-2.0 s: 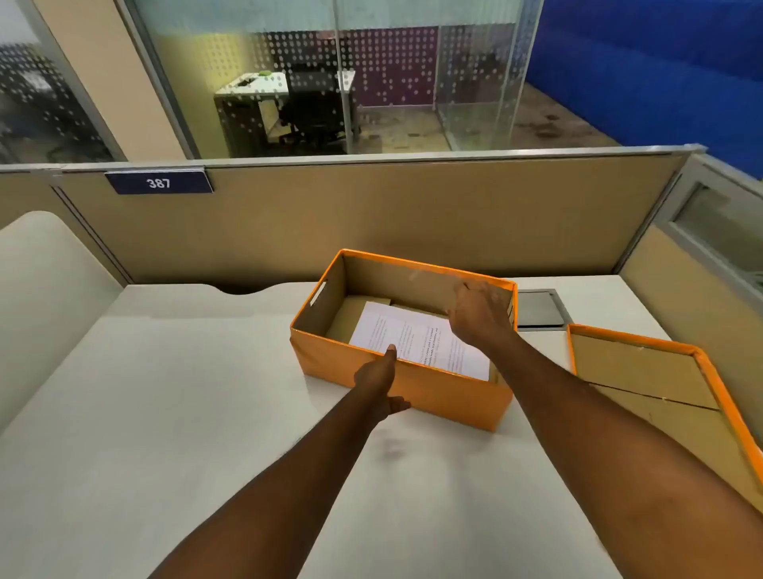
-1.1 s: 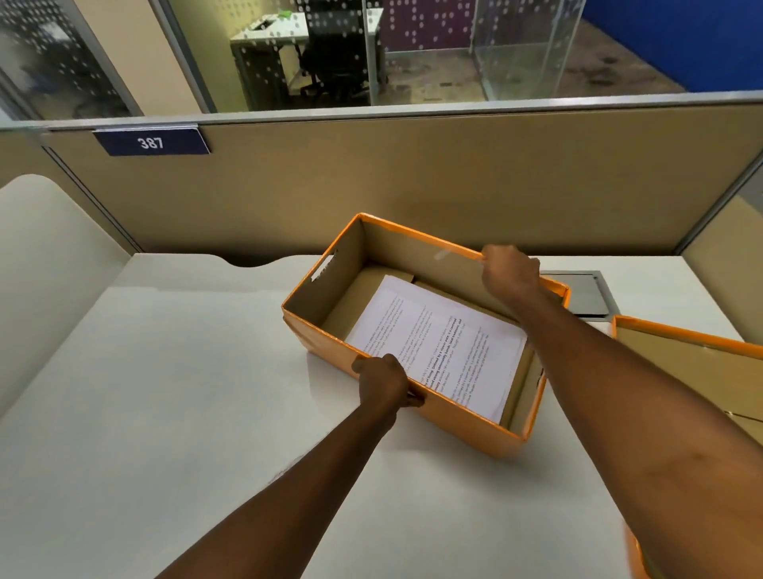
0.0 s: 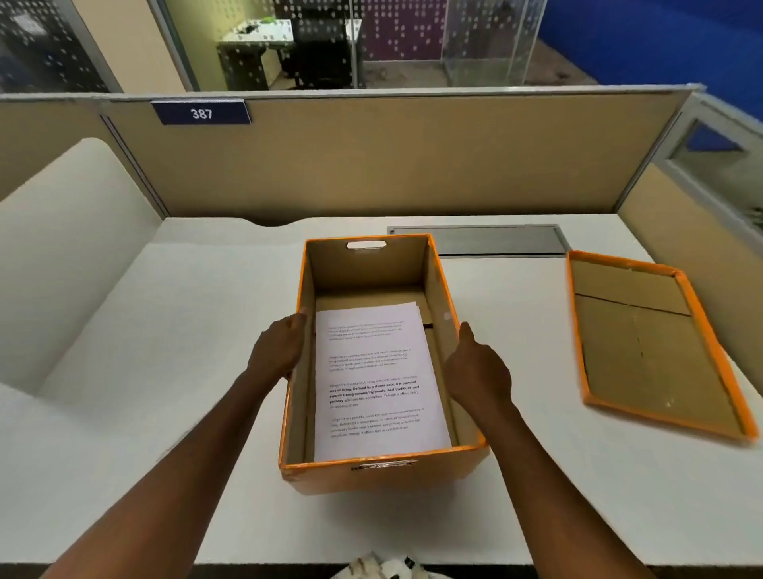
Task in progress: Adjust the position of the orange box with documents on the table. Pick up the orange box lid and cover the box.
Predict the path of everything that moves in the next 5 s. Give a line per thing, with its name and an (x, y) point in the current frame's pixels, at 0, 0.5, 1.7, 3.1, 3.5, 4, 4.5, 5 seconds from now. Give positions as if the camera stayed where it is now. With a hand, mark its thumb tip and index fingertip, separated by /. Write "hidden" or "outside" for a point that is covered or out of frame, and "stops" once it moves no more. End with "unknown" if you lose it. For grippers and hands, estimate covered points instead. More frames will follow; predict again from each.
orange box with documents: (379, 364) (372, 361) (370, 351) stops
orange box lid: (650, 343) (650, 343) (650, 343) (596, 356) (587, 359) (543, 315) (520, 266) (507, 185)
left hand: (304, 307)/(309, 336) (299, 313)/(306, 335) (453, 311)/(435, 308) (590, 332)/(579, 343) (577, 334)/(568, 345) (535, 291)/(531, 313) (451, 268)/(457, 285) (462, 143)/(467, 188)
right hand: (458, 356)/(467, 319) (440, 368)/(452, 342) (503, 349)/(515, 361) (703, 361)/(728, 369) (720, 373)/(724, 372) (694, 348)/(681, 345) (669, 272)/(634, 270) (483, 194)/(523, 171)

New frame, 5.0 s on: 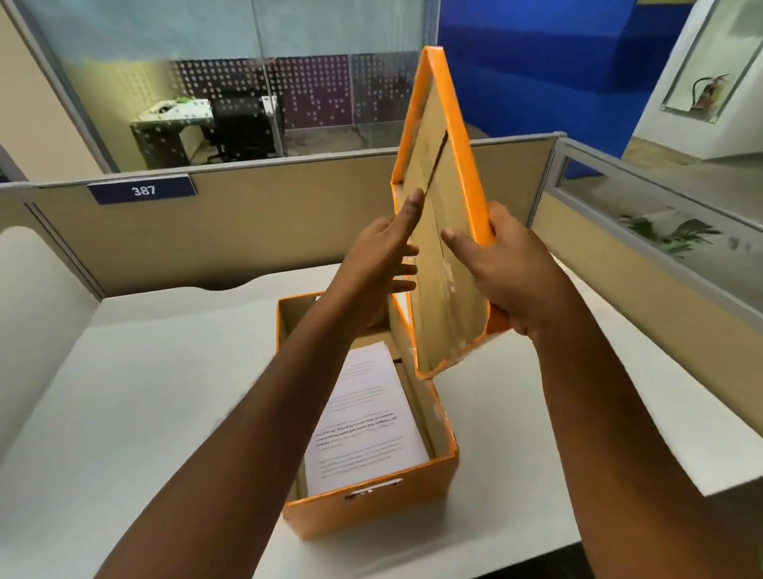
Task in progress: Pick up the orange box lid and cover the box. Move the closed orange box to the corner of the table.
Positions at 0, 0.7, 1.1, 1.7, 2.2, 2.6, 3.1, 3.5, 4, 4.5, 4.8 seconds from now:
orange box lid: (444, 221) (367, 310) (375, 339) (366, 345) (359, 383) (350, 372) stops
right hand: (446, 226)/(467, 207) (429, 288)/(459, 265) (428, 316)/(441, 313) (426, 338)/(442, 318) (420, 387)/(437, 363) (408, 377)/(421, 357) (406, 378)/(416, 364) (406, 378)/(415, 365) (404, 351)/(433, 329) (377, 308)/(392, 288) (371, 295)/(381, 281)

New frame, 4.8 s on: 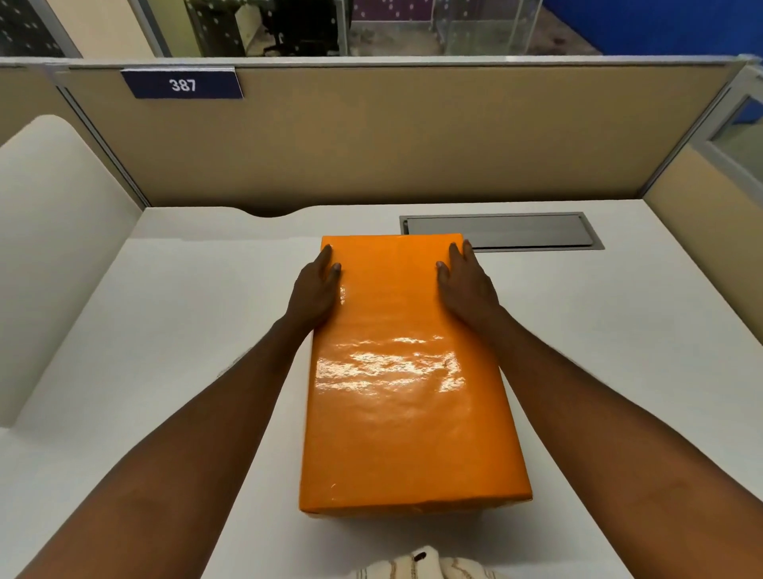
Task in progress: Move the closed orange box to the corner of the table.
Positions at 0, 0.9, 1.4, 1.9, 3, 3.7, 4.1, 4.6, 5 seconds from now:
orange box with documents: (405, 512) (405, 512) (405, 512) (406, 509) (410, 504) (200, 375) (137, 333) (135, 325) (130, 316)
orange box lid: (403, 358) (403, 361) (401, 359) (402, 360) (410, 372) (191, 244) (121, 219) (119, 219) (114, 213)
left hand: (337, 263)/(323, 247) (341, 265)/(319, 251) (336, 341)/(317, 315) (338, 349)/(316, 323) (308, 410)/(311, 385) (74, 279)/(91, 285) (25, 255)/(29, 256) (29, 258)/(41, 253) (18, 252)/(27, 261)
right hand: (441, 263)/(454, 245) (441, 266)/(457, 246) (469, 353)/(495, 327) (476, 348)/(485, 336) (515, 404)/(490, 386) (273, 275)/(275, 265) (188, 240)/(207, 236) (171, 236)/(193, 231) (169, 239)/(194, 232)

